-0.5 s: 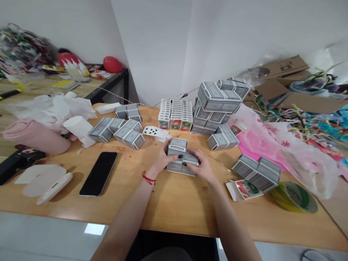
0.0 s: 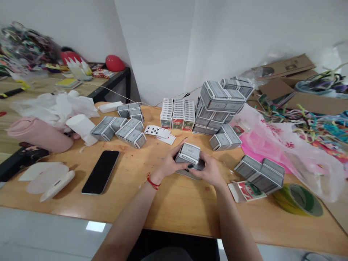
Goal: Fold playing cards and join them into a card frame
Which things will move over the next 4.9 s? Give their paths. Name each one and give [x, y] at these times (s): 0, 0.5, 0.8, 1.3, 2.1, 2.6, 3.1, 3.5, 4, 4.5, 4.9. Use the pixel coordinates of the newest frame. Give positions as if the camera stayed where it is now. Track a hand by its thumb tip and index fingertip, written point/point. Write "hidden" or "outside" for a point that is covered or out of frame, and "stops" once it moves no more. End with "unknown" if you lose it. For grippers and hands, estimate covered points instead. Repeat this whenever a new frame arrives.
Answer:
L-shaped grey card frame: [189, 159] [192, 153] [192, 154] [192, 153] [191, 152] [192, 153] [194, 154] [194, 154] [188, 159] [192, 155] [190, 158]
left hand: [191, 166]/[188, 142] [187, 157]/[185, 141] [180, 148]/[180, 143] [179, 147]/[181, 148] [180, 147]/[182, 148] [181, 149]/[182, 150] [183, 150]/[184, 150] [181, 148]/[184, 150] [181, 151]/[181, 150] [184, 166]/[183, 146] [183, 170]/[186, 149]
right hand: [190, 169]/[190, 155] [193, 159]/[195, 152] [194, 155]/[194, 152] [194, 154]/[193, 152] [194, 154]/[192, 151] [198, 151]/[197, 150] [205, 149]/[203, 151] [207, 148]/[204, 149] [203, 154]/[199, 147] [198, 163]/[204, 143] [192, 168]/[196, 149]

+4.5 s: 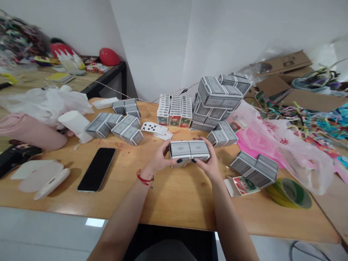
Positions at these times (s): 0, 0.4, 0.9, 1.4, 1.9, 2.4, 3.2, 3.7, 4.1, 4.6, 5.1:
L-shaped grey card frame: [188, 152] [186, 155] [185, 156] [185, 143] [183, 153] [184, 161] [186, 161] [182, 158] [180, 146] [179, 150] [178, 152]
left hand: [181, 163]/[180, 143] [180, 167]/[183, 146] [181, 167]/[185, 148] [177, 150]/[169, 130] [177, 149]/[174, 137] [179, 151]/[178, 148] [183, 156]/[178, 146] [175, 145]/[173, 143] [176, 151]/[172, 135] [165, 147]/[170, 135] [171, 148]/[170, 137]
right hand: [194, 160]/[201, 140] [188, 165]/[192, 146] [188, 164]/[191, 151] [196, 154]/[198, 145] [193, 153]/[193, 143] [194, 151]/[193, 147] [190, 154]/[191, 146] [198, 149]/[192, 142] unknown

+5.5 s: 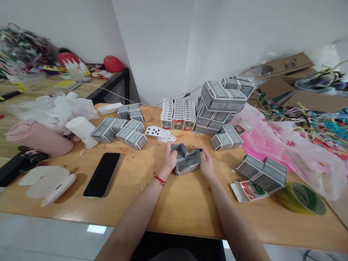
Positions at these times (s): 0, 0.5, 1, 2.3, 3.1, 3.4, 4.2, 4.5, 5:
L-shaped grey card frame: [185, 159] [191, 158] [190, 156] [190, 172] stops
black-pip playing card: [154, 131] [154, 131] [154, 131] [157, 131] [182, 139] [189, 147] [191, 143] [191, 142] [187, 142]
black-pip playing card: hidden hidden hidden hidden [161, 133] [161, 133] [163, 132] [183, 144] [184, 150]
left hand: [175, 153]/[176, 146] [174, 151]/[173, 145] [178, 152]/[182, 148] [167, 135]/[161, 128] [179, 142]/[183, 141] [186, 146]/[189, 148] [164, 136]/[163, 129] [180, 146]/[187, 145] [182, 149]/[188, 148]
right hand: [201, 151]/[195, 149] [208, 153]/[211, 147] [202, 152]/[202, 147] [199, 140]/[197, 140] [196, 139]/[188, 140] [191, 144]/[188, 140] [194, 143]/[199, 135] [193, 144]/[193, 141] [189, 148]/[186, 145]

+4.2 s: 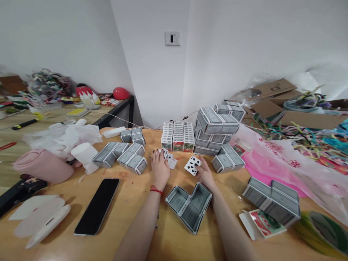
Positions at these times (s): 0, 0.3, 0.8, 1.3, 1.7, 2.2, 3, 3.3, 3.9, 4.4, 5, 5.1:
black-pip playing card: [164, 155] [184, 168] [185, 175] [187, 170] [187, 170] [187, 165] [189, 166] stops
left hand: [165, 159]/[164, 151] [181, 169]/[188, 168] [184, 173]/[190, 171] [183, 170]/[188, 161] [183, 166]/[184, 159] [183, 164]/[181, 168] [185, 165]/[184, 169] [185, 166]/[184, 169] [185, 165]/[181, 170] [182, 164]/[184, 165] [187, 169]/[188, 167] [188, 170]/[189, 168]
right hand: [195, 166]/[200, 156] [195, 166]/[194, 163] [190, 171]/[187, 168] [193, 167]/[192, 165] [191, 167]/[191, 164] [194, 166]/[193, 165] [194, 165]/[192, 162] [195, 166]/[193, 162] [194, 166]/[192, 163] [194, 166]/[193, 165] stops

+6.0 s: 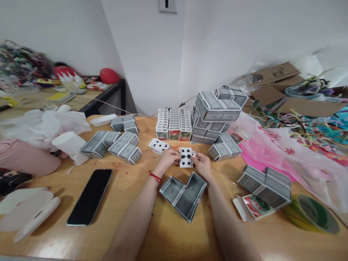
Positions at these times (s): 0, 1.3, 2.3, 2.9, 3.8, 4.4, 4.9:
black-pip playing card: [187, 157] [186, 155] [186, 156] [185, 156] [191, 151] [190, 150] [187, 158]
black-pip playing card: [186, 157] [185, 157] [185, 157] [184, 158] [190, 151] [189, 150] [187, 158]
left hand: [185, 156]/[181, 158] [178, 150]/[180, 155] [179, 151]/[179, 159] [179, 151]/[179, 160] [185, 156]/[184, 160] [183, 153]/[183, 156] [182, 155]/[183, 155]
right hand: [190, 157]/[190, 156] [188, 156]/[188, 155] [188, 157]/[188, 157] [188, 156]/[189, 157] [195, 152]/[196, 153] [193, 152]/[194, 153] [191, 153]/[190, 150]

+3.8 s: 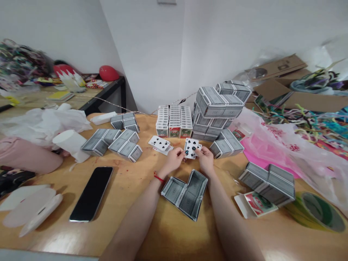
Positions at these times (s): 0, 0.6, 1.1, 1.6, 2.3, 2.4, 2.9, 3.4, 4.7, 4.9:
black-pip playing card: [192, 149] [191, 147] [187, 155] [186, 156] [189, 157] [189, 157] [189, 157] [189, 157] [186, 155] [185, 156]
black-pip playing card: [191, 149] [190, 147] [187, 156] [186, 158] [189, 158] [189, 158] [189, 158] [189, 158] [185, 156] [185, 156]
left hand: [185, 153]/[185, 157] [183, 151]/[184, 153] [182, 152]/[184, 152] [183, 153]/[185, 152] [183, 154]/[187, 152] [184, 154]/[188, 152] [183, 154]/[186, 151] [183, 154]/[186, 152] [178, 149]/[181, 149] [183, 152]/[183, 151]
right hand: [195, 149]/[196, 150] [193, 149]/[194, 150] [191, 151]/[191, 147] [189, 153]/[189, 152] unknown

